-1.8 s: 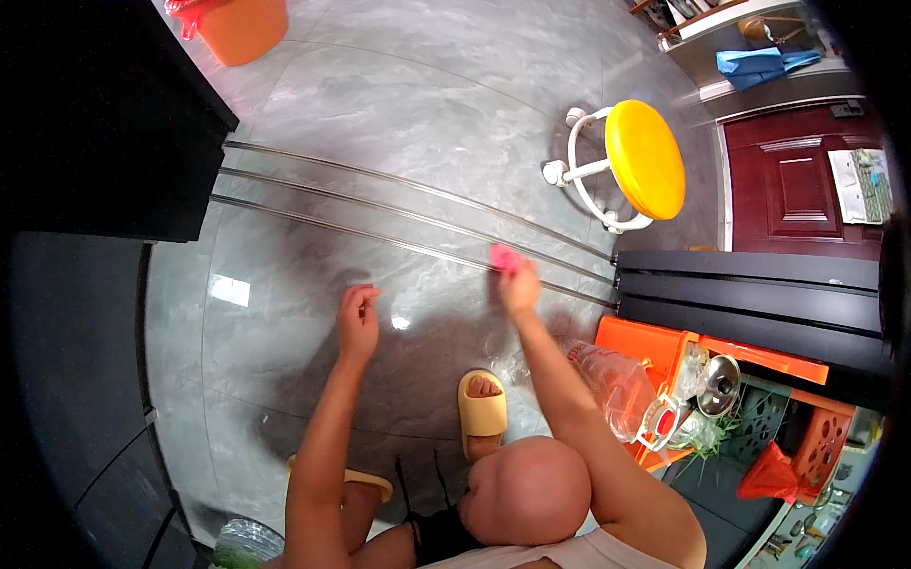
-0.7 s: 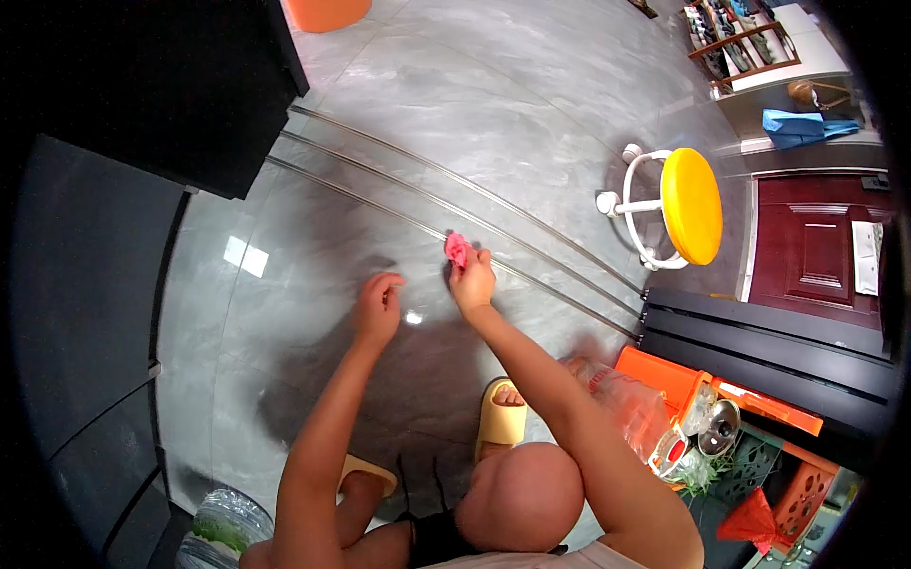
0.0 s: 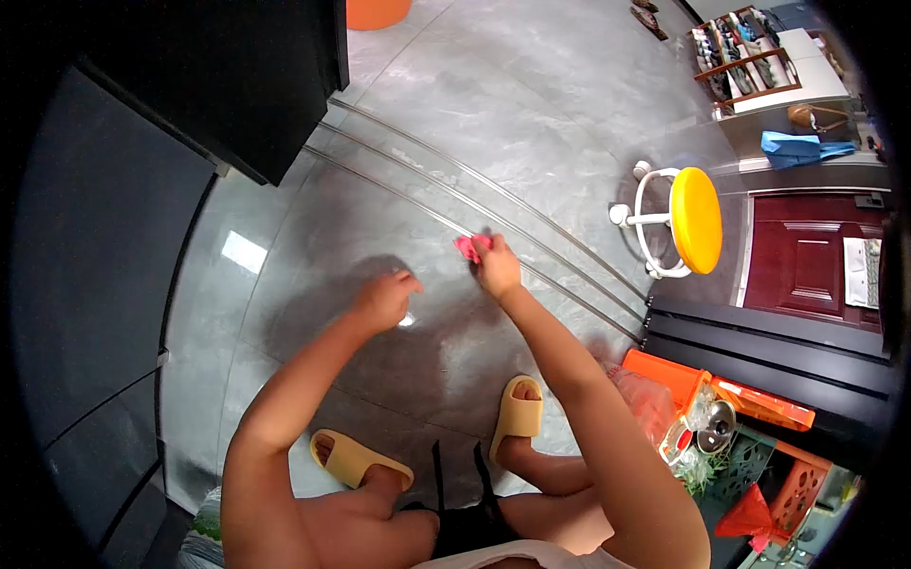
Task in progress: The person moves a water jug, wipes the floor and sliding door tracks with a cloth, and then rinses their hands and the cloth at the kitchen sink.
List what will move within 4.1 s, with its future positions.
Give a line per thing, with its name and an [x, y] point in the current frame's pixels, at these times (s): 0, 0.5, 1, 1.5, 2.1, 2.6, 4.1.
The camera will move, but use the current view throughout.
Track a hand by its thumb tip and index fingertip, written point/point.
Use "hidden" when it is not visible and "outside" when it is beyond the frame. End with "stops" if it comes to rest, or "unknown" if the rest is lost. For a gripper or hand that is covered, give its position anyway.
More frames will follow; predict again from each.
pink cleaning cloth: [471, 248] [459, 299] [447, 306] [453, 311] [432, 329] [434, 314] [410, 359]
left hand: [401, 295]/[417, 289] [393, 274]/[407, 270] [384, 277]/[398, 275] [363, 281]/[377, 278] [352, 277]/[368, 274] [355, 286]/[369, 283] [357, 284]/[371, 280]
right hand: [477, 262]/[472, 248] [471, 307]/[458, 298] [461, 315]/[443, 303] [456, 323]/[455, 306] [433, 331]/[444, 318] [438, 320]/[436, 301] [411, 359]/[408, 351]

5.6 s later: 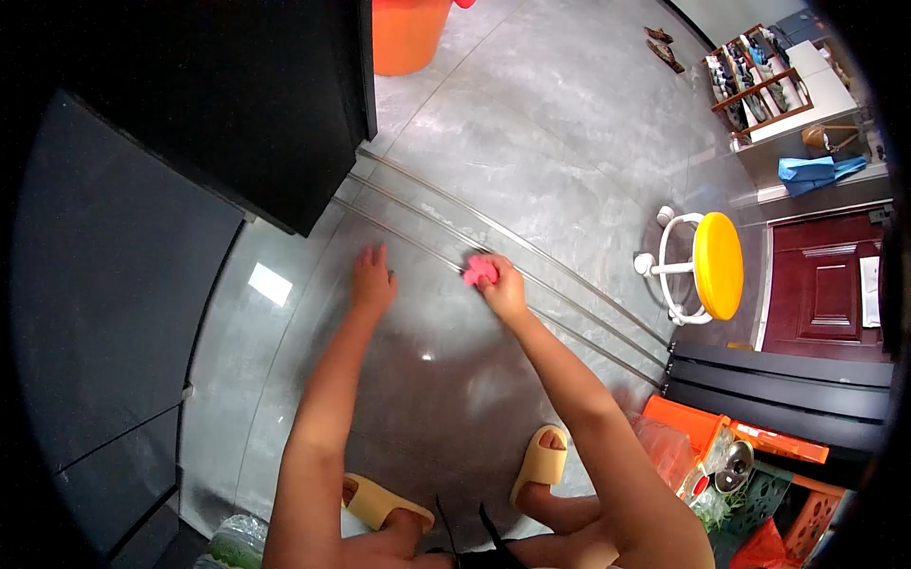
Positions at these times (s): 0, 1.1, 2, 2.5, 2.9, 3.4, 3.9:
pink cleaning cloth: [480, 270] [563, 255] [607, 272] [598, 269] [613, 254] [597, 275] [571, 254]
left hand: [391, 274]/[383, 248] [405, 296]/[391, 248] [431, 299]/[435, 282] [441, 296]/[452, 283] [428, 306]/[440, 294] [432, 305]/[446, 293] [436, 305]/[451, 292]
right hand: [484, 276]/[481, 260] [566, 262]/[561, 256] [607, 272]/[609, 260] [604, 267]/[606, 267] [617, 256]/[617, 254] [603, 276]/[601, 267] [576, 254]/[571, 251]

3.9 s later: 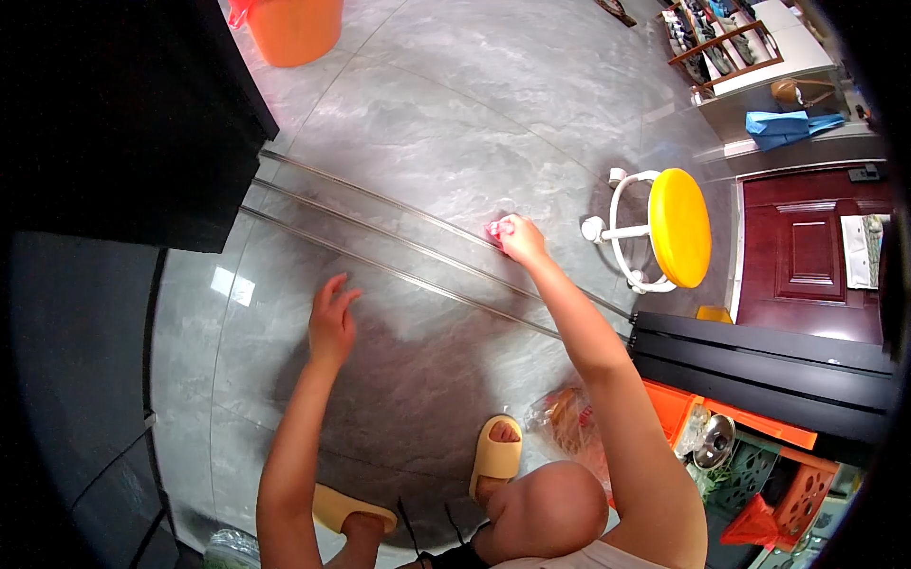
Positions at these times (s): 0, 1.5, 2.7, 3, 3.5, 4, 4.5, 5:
pink cleaning cloth: [498, 230] [470, 260] [486, 311] [371, 377] hidden hidden hidden outside
left hand: [343, 308]/[356, 293] [341, 325]/[356, 310] [367, 337]/[385, 325] [325, 374]/[325, 353] unknown
right hand: [504, 229]/[499, 226] [470, 263]/[468, 264] [487, 301]/[482, 297] [355, 359]/[348, 350] unknown

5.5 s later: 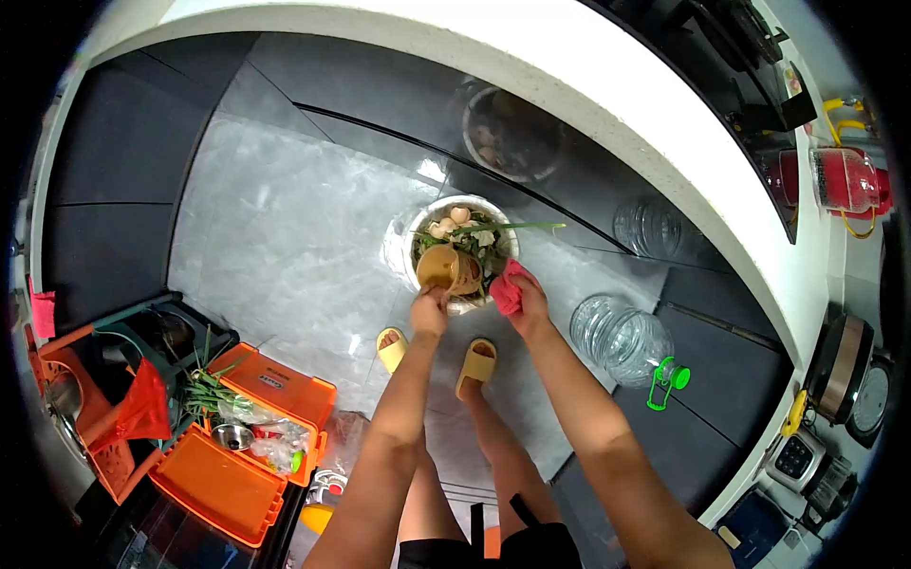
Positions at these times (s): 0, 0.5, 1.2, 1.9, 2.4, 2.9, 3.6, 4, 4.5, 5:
pink cleaning cloth: [507, 289] [479, 286] [456, 261] [446, 265] [447, 271] [447, 271] [447, 271] [447, 271] hidden hidden
left hand: [444, 296]/[443, 289] [445, 290]/[447, 286] [475, 298]/[471, 271] [473, 281]/[462, 261] [480, 271]/[488, 259] [414, 286]/[446, 274] [153, 393]/[167, 363] unknown
right hand: [511, 277]/[512, 265] [483, 268]/[481, 262] [508, 257]/[489, 252] [505, 256]/[490, 252] [504, 262]/[496, 253] [552, 267]/[499, 248] [148, 289]/[139, 309] unknown

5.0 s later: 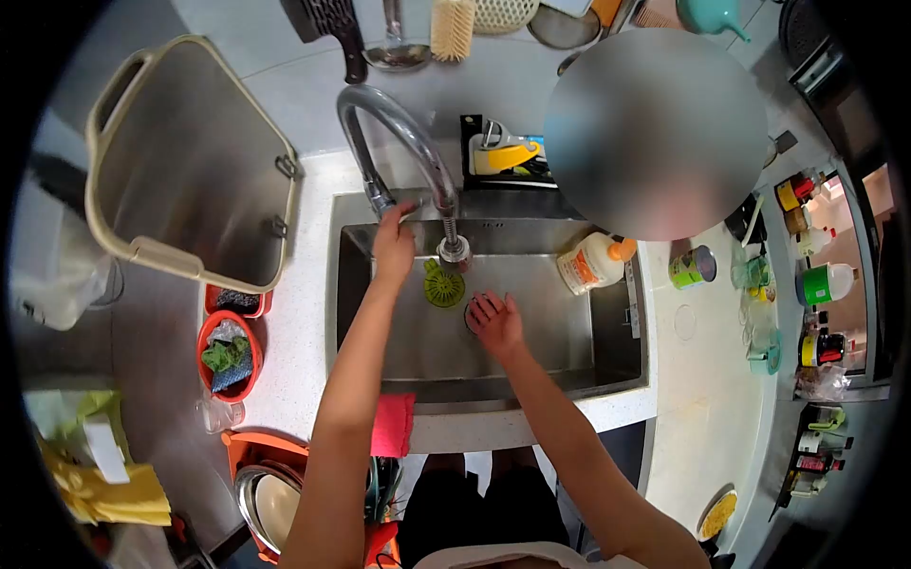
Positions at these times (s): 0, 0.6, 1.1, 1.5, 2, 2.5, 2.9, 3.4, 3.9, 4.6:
metal faucet lever handle: [403, 208] [391, 222] [391, 222] [391, 222] [399, 222] [405, 205] stops
pink cleaning cloth: [393, 424] [393, 424] [393, 424] [393, 424] [393, 424] [393, 424] [387, 423] [400, 407] [464, 349] [457, 363]
left hand: [404, 231]/[410, 205] [470, 266]/[470, 237] [451, 282]/[466, 284] [470, 283]/[468, 285] [416, 226]/[415, 221] [423, 327]/[419, 312] [399, 367]/[387, 364] [381, 372]/[391, 370] [466, 350]/[459, 332] [468, 349]/[465, 331]
right hand: [508, 294]/[486, 291] [482, 273]/[462, 267] [478, 291]/[465, 286] [460, 289]/[460, 292] [469, 285]/[466, 284] [483, 338]/[483, 329] [461, 355]/[466, 328] [424, 362]/[416, 365] [479, 326]/[467, 327] [468, 333]/[453, 339]

